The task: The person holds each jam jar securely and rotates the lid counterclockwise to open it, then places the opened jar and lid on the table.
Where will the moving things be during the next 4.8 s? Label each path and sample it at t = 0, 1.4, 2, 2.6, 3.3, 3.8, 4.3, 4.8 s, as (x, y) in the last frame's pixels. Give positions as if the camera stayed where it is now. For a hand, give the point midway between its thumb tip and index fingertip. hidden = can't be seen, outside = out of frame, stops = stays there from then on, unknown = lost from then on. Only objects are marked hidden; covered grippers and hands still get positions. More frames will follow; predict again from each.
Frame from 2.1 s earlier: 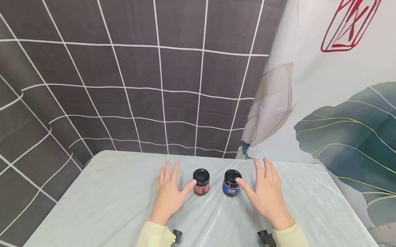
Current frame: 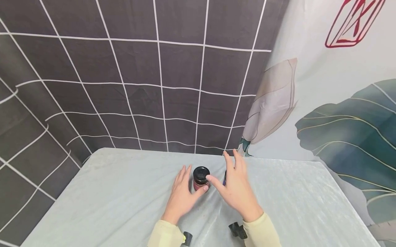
right hand: (220, 165) (204, 169) (202, 170) (200, 172) stops

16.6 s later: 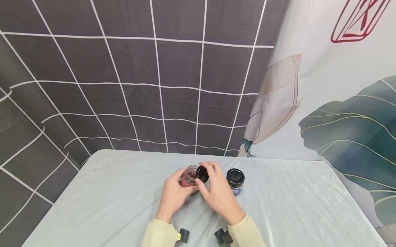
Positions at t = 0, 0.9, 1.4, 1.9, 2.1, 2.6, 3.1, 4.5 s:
left hand: (198, 178) (197, 178) (195, 178) (193, 178) (193, 177) (192, 177) (191, 178) (189, 178)

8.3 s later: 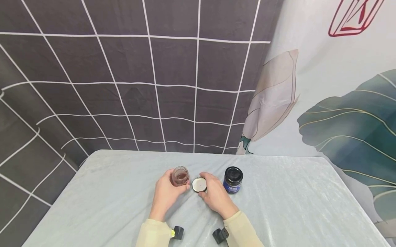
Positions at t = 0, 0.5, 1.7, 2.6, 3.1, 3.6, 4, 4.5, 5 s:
left hand: (185, 179) (185, 179) (184, 176) (183, 174) (183, 174) (183, 172) stops
right hand: (202, 185) (202, 186) (201, 182) (202, 177) (203, 174) (205, 173) (206, 172) (211, 171) (214, 171)

